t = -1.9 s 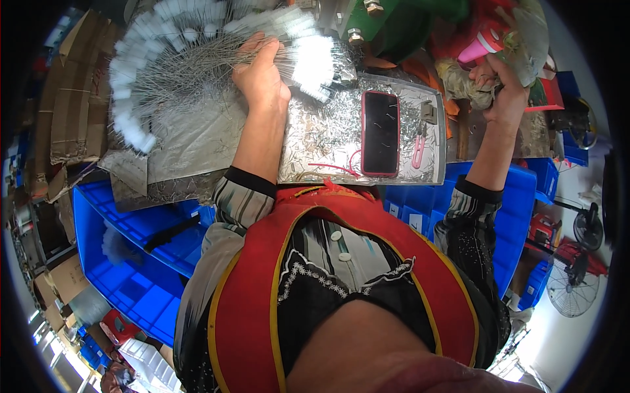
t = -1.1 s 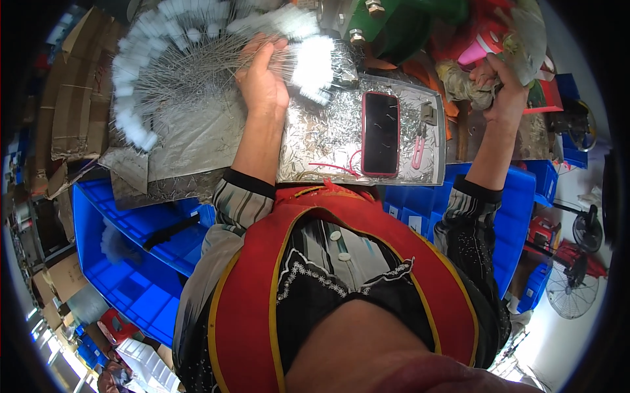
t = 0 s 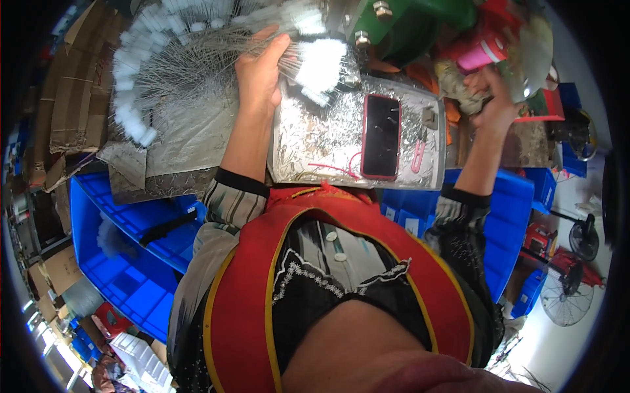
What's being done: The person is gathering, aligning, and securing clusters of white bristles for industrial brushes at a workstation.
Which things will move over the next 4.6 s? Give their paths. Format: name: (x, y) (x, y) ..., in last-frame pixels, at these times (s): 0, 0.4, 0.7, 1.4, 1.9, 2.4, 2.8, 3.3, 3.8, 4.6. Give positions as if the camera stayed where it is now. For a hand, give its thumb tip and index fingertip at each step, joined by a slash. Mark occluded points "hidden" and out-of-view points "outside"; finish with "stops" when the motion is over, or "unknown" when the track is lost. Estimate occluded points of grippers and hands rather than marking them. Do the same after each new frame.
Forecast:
bundle of white-bristled wire brushes: (299, 62) (292, 64) (293, 65) (292, 63) (284, 63) stops
cloth-wrapped hand press lever: (470, 89) (474, 87) (473, 87) (454, 82) (475, 89) (476, 89) (456, 83) (473, 88) stops
left hand: (282, 40)/(274, 30) (275, 43)/(267, 31) (277, 45)/(268, 30) (282, 40)/(274, 27) (266, 47)/(257, 36) (265, 42)/(254, 32) (265, 39)/(254, 30) (267, 40)/(254, 30) (265, 38)/(252, 29) (269, 43)/(254, 29)
right hand: (486, 67)/(482, 77) (490, 61)/(492, 79) (490, 61)/(490, 79) (472, 68)/(466, 73) (492, 60)/(490, 75) (492, 62)/(493, 78) (471, 68)/(465, 70) (490, 62)/(489, 76) (494, 61)/(493, 78) (492, 60)/(494, 77)

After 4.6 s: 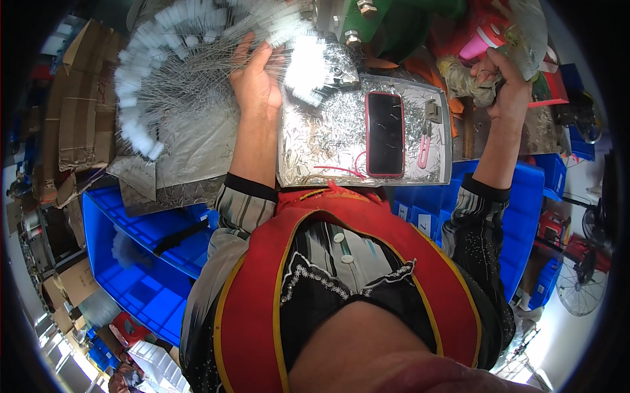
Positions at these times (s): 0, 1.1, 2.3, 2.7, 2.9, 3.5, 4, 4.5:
bundle of white-bristled wire brushes: (286, 65) (289, 59) (287, 61) (288, 60) (286, 61) (289, 59) (290, 55) (293, 54)
cloth-wrapped hand press lever: (479, 82) (478, 80) (477, 80) (479, 80) (457, 76) (474, 79) (456, 75) (478, 80)
left hand: (268, 48)/(253, 35) (276, 42)/(266, 28) (270, 46)/(262, 38) (272, 45)/(262, 38) (271, 44)/(260, 37) (273, 39)/(262, 32) (275, 38)/(263, 31) (276, 32)/(264, 28)
right hand: (493, 50)/(496, 68) (492, 53)/(491, 67) (491, 52)/(494, 70) (491, 52)/(492, 68) (475, 58)/(470, 64) (490, 51)/(492, 70) (475, 61)/(470, 66) (493, 51)/(496, 67)

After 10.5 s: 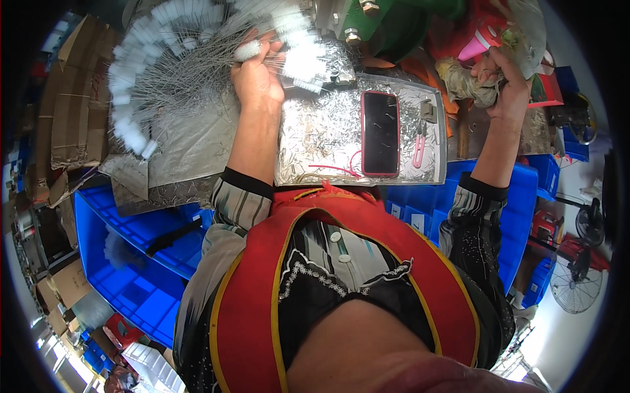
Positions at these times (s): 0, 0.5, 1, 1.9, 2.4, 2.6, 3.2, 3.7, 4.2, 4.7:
cloth-wrapped hand press lever: (480, 83) (466, 82) (477, 83) (458, 80) (473, 82) (473, 80) (456, 77) (473, 81) stops
left hand: (266, 42)/(256, 32) (268, 40)/(259, 30) (267, 40)/(258, 32) (279, 38)/(267, 28) (273, 38)/(264, 29) (273, 39)/(264, 32) (275, 35)/(267, 29) (276, 40)/(271, 36) (272, 44)/(266, 42) (272, 42)/(269, 42)
right hand: (495, 52)/(497, 69) (483, 61)/(474, 63) (492, 52)/(495, 70) (476, 60)/(471, 65) (489, 54)/(492, 73) (489, 54)/(490, 74) (478, 61)/(474, 68) (489, 53)/(492, 73) (489, 54)/(490, 71) (493, 52)/(491, 66)

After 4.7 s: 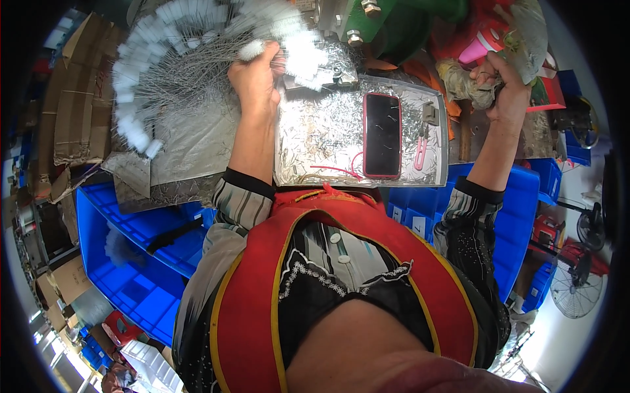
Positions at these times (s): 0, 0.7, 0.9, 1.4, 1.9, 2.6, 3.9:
left hand: (274, 44)/(271, 44) (288, 39)/(282, 38) (287, 40)/(281, 38) (282, 35)/(277, 37) unknown

